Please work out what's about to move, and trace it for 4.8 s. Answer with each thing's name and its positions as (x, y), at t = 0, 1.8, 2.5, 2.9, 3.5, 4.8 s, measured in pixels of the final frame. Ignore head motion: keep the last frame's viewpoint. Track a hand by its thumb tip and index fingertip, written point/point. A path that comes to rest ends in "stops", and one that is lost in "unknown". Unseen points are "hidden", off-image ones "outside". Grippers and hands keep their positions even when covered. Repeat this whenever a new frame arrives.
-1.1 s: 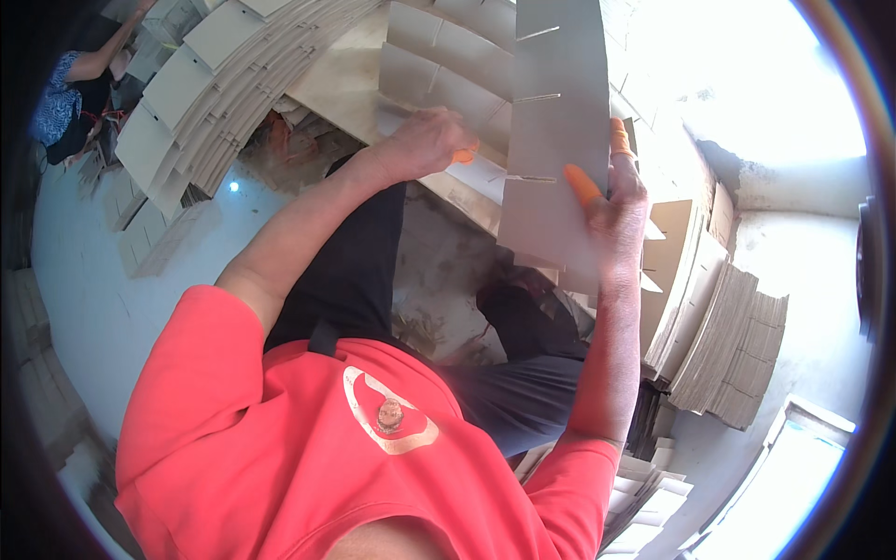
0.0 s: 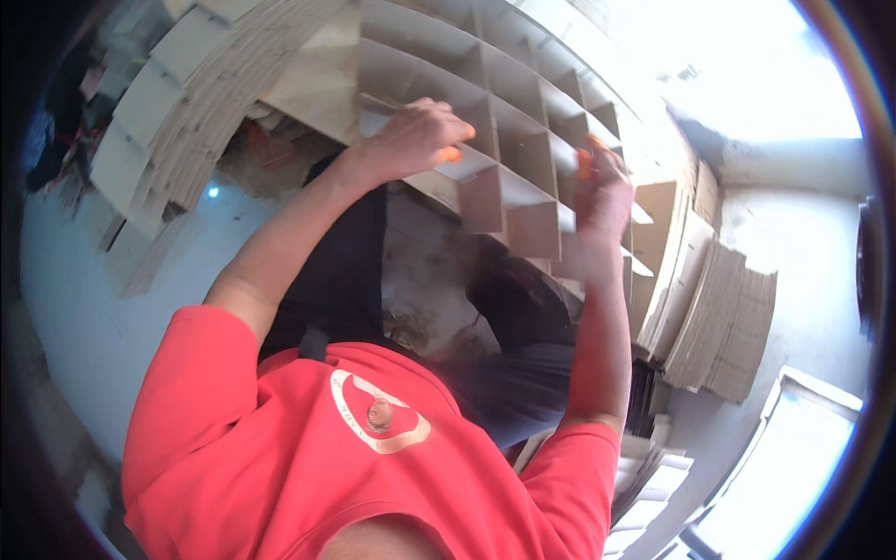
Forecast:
cardboard divider grid: (497, 133) (550, 168) (558, 144) (530, 139) (497, 122) outside
short slotted cardboard strip: hidden (457, 73) (449, 69) (437, 76) (425, 86) hidden
left hand: (455, 155)/(466, 137) (404, 121)/(404, 116) (402, 120)/(411, 117) (407, 122)/(414, 118) (418, 124)/(433, 90) (223, 14)/outside
right hand: (585, 155)/(590, 139) (494, 125)/(511, 73) (487, 123)/(502, 74) (462, 120)/(470, 77) (477, 103)/(492, 93) (655, 254)/(666, 246)

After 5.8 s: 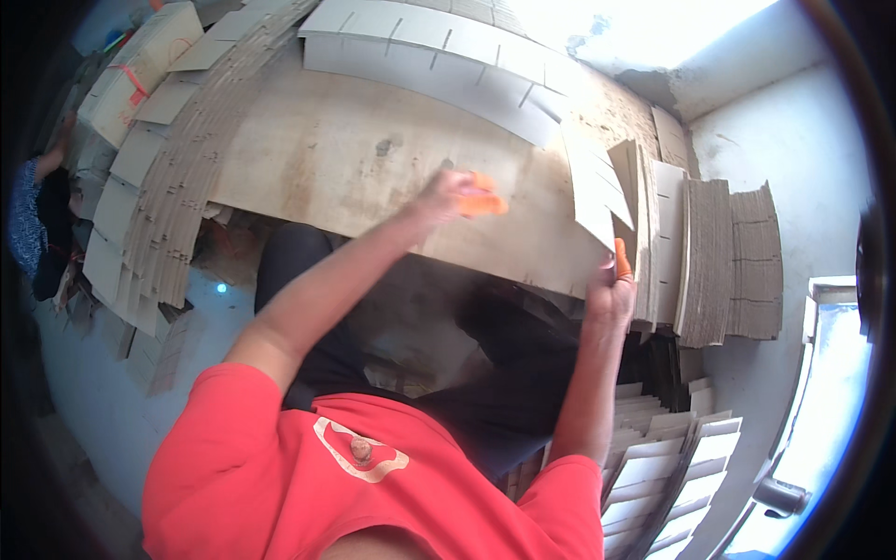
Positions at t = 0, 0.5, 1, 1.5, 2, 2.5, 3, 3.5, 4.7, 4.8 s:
short slotted cardboard strip: (595, 189) (617, 214) (566, 162) (581, 147) (593, 153) (598, 152) (613, 151) (622, 144) stops
long slotted cardboard strip: (441, 35) (441, 35) (441, 35) (441, 35) (456, 38) (457, 40) (475, 43) (440, 87) (518, 147) (518, 146)
left hand: (489, 196)/(492, 184) (574, 203)/(576, 200) (535, 154)/(537, 151) (563, 138)/(550, 135) (506, 71)/(512, 65) (505, 71)/(507, 68) (526, 58)/(539, 49) (502, 115)/(525, 100) (496, 66)/(502, 58) (500, 65)/(504, 62)
right hand: (625, 247)/(622, 237) (616, 271)/(607, 249) (594, 202)/(603, 186) (595, 178)/(592, 181) (598, 173)/(592, 182) (592, 175)/(590, 180) (606, 171)/(598, 177) (611, 167)/(604, 175) (580, 170)/(578, 181) (581, 169)/(578, 180)

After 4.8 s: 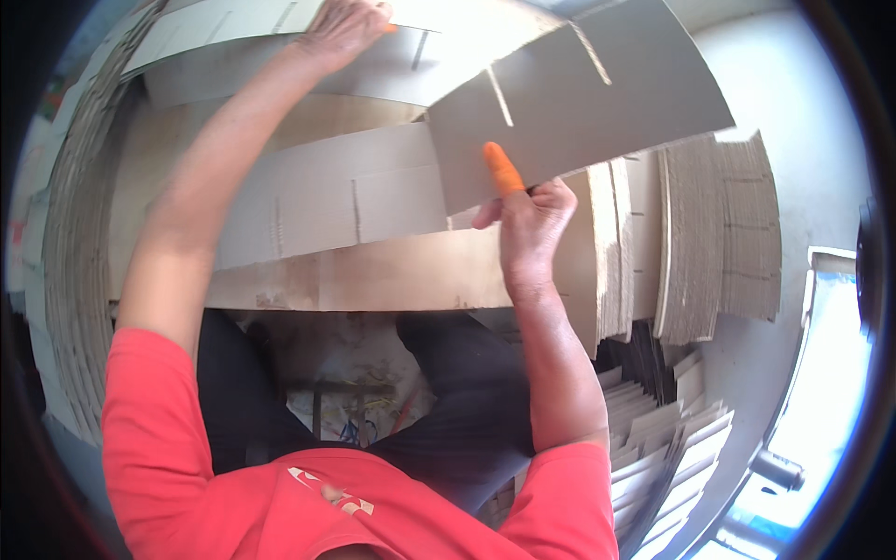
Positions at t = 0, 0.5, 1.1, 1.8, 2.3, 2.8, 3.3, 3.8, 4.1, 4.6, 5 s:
short slotted cardboard strip: (560, 105) (557, 98) (569, 108) (527, 91) (544, 82) (547, 84) (426, 175) (445, 240) stops
long slotted cardboard strip: (336, 196) (294, 215) (286, 274) hidden hidden (304, 307) (294, 234) (304, 281) (298, 295) (280, 287) (287, 279)
long slotted cardboard strip: (280, 21) (249, 84) (214, 160) (202, 208) (142, 277) hidden (252, 291) (173, 339) stops
long slotted cardboard strip: hidden hidden (275, 12) (273, 16) (251, 6) (79, 198) (182, 196) (166, 261) stops
short slotted cardboard strip: hidden hidden hidden hidden hidden hidden (569, 215) (564, 209) (602, 188) (489, 195) (447, 187)
left hand: (365, 21)/(371, 15) (393, 62)/(422, 37) (408, 159)/(416, 143) (369, 24)/(369, 21) (395, 3)/outside (440, 101)/(453, 73) (325, 189)/(317, 141) (304, 258)/(292, 253) (356, 253)/(339, 171) (330, 273)/(320, 254) (323, 260)/(326, 256)
right hand: (493, 154)/(492, 168) (483, 156)/(484, 162) (533, 152)/(534, 149) (540, 153)/(541, 155) (534, 158)/(537, 143) (535, 150)/(537, 166) (444, 137)/(456, 125) (586, 250)/(608, 247) (615, 239)/(633, 244) (555, 250)/(597, 173) (507, 221)/(527, 139)

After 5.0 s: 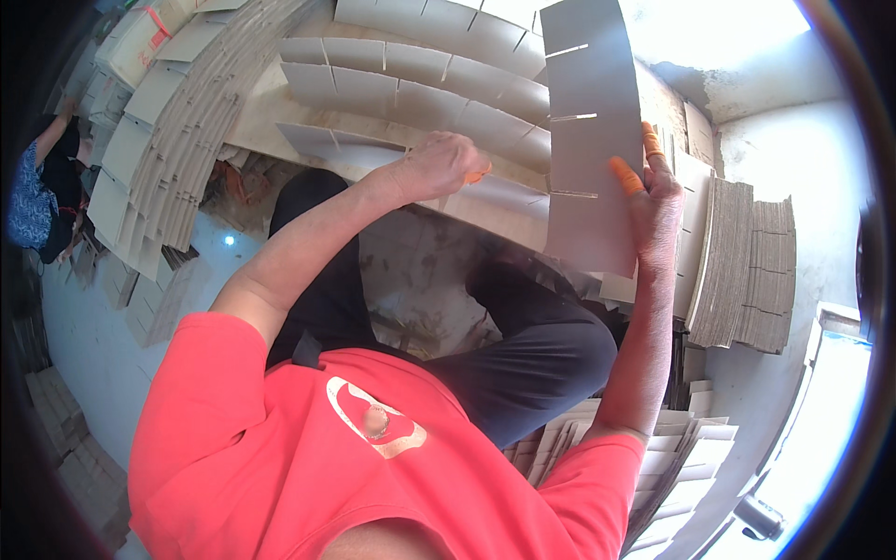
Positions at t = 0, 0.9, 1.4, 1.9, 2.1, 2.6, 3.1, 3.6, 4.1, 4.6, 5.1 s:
long slotted cardboard strip: (434, 175) (425, 167) (422, 166) (448, 176) (455, 172) (453, 180) (430, 167) (429, 164) (429, 165) (434, 176) (434, 176)
short slotted cardboard strip: (595, 133) (553, 136) (541, 139) (522, 131) stops
short slotted cardboard strip: hidden hidden hidden (641, 171) (642, 206) (717, 160) (527, 107) (504, 105) (483, 114) stops
left hand: (471, 171)/(472, 170) (476, 171)/(476, 170) (478, 168)/(476, 167) (477, 173)/(487, 148) (457, 165)/(464, 133) (445, 170)/(448, 141) (440, 163)/(440, 161) (441, 158)/(441, 161) (446, 157)/(450, 157) (442, 76)/(441, 62) (411, 48)/(411, 52)
right hand: (619, 168)/(639, 126) (575, 153)/(585, 116) (566, 167)/(581, 123) (619, 205)/(634, 186) (645, 244)/(664, 240) (697, 223)/(714, 228) (559, 143)/(582, 96) (544, 147)/(550, 96) (509, 157)/(513, 122) (507, 136)/(507, 125) (506, 141)/(507, 141)

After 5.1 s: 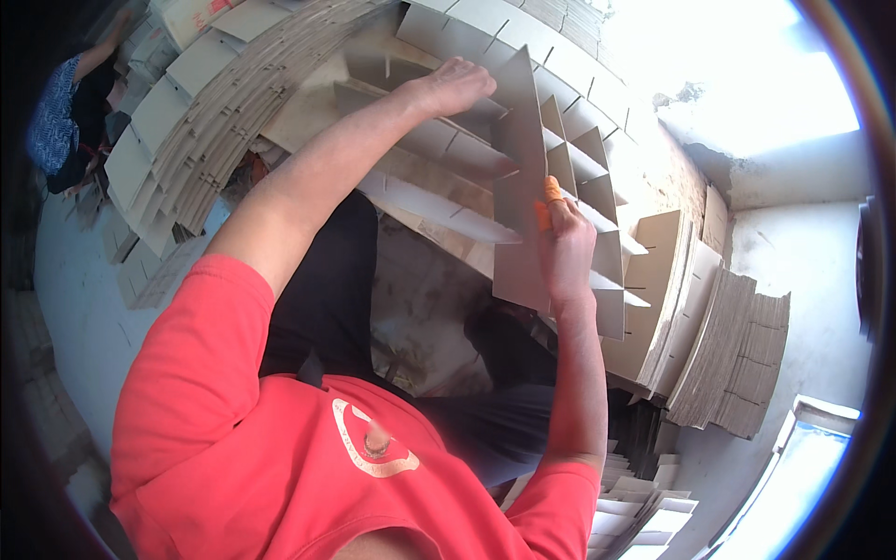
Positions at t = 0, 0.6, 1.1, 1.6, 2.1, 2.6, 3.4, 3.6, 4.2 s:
long slotted cardboard strip: (476, 227) (476, 227) (476, 227) (476, 227) (476, 227) (445, 220) (458, 209) (461, 215) (453, 204)
long slotted cardboard strip: (483, 109) (489, 123) (423, 83) stops
short slotted cardboard strip: (522, 175) (509, 190) stops
short slotted cardboard strip: (647, 287) (647, 287) (653, 294) (669, 285) (657, 202) (474, 144) (458, 139) (465, 147) (466, 150)
left hand: (468, 89)/(467, 92) (468, 100)/(505, 94) outside unknown
right hand: (543, 209)/(543, 209) (629, 253)/(634, 241) (640, 332)/(665, 327) (653, 324)/(669, 325) (651, 277)/(683, 241) (532, 193)/(554, 146) (489, 170)/(497, 168) (478, 175)/(490, 187) (484, 189)/(494, 143)

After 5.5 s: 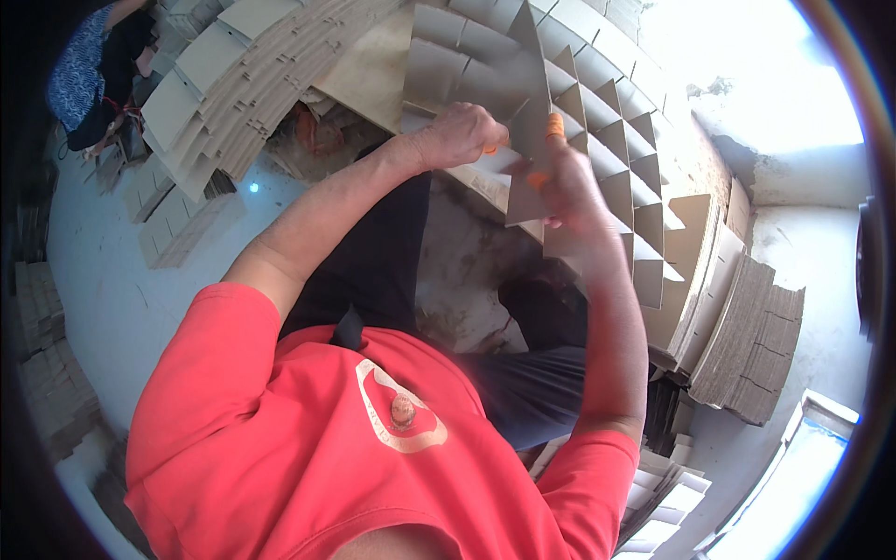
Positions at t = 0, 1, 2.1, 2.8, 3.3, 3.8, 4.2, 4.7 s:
long slotted cardboard strip: (504, 165) (528, 182) (507, 166) (468, 144) (518, 179) (523, 164) (515, 140) outside
long slotted cardboard strip: (504, 95) (504, 95) (504, 95) (504, 95) (504, 95) (545, 114) (523, 118) outside
long slotted cardboard strip: (504, 49) (504, 49) (504, 49) (504, 49) (504, 49) (542, 67) (529, 107) outside
short slotted cardboard strip: (686, 259) (689, 253) (712, 179) (461, 59) (439, 88) (461, 78) hidden hidden
left hand: (485, 145)/(486, 146) (516, 88)/(530, 53) (438, 121)/(445, 81) (439, 120)/(446, 116) (452, 118)/(451, 118) (481, 128)/(506, 74) (494, 102)/(518, 86) (360, 7)/outside
right hand: (531, 161)/(543, 137) (691, 268)/(704, 261) (721, 234)/(744, 221) (539, 106)/(548, 75) (480, 123)/(488, 122) (587, 119)/(621, 110) (545, 155)/(549, 145) (643, 208)/(659, 188)

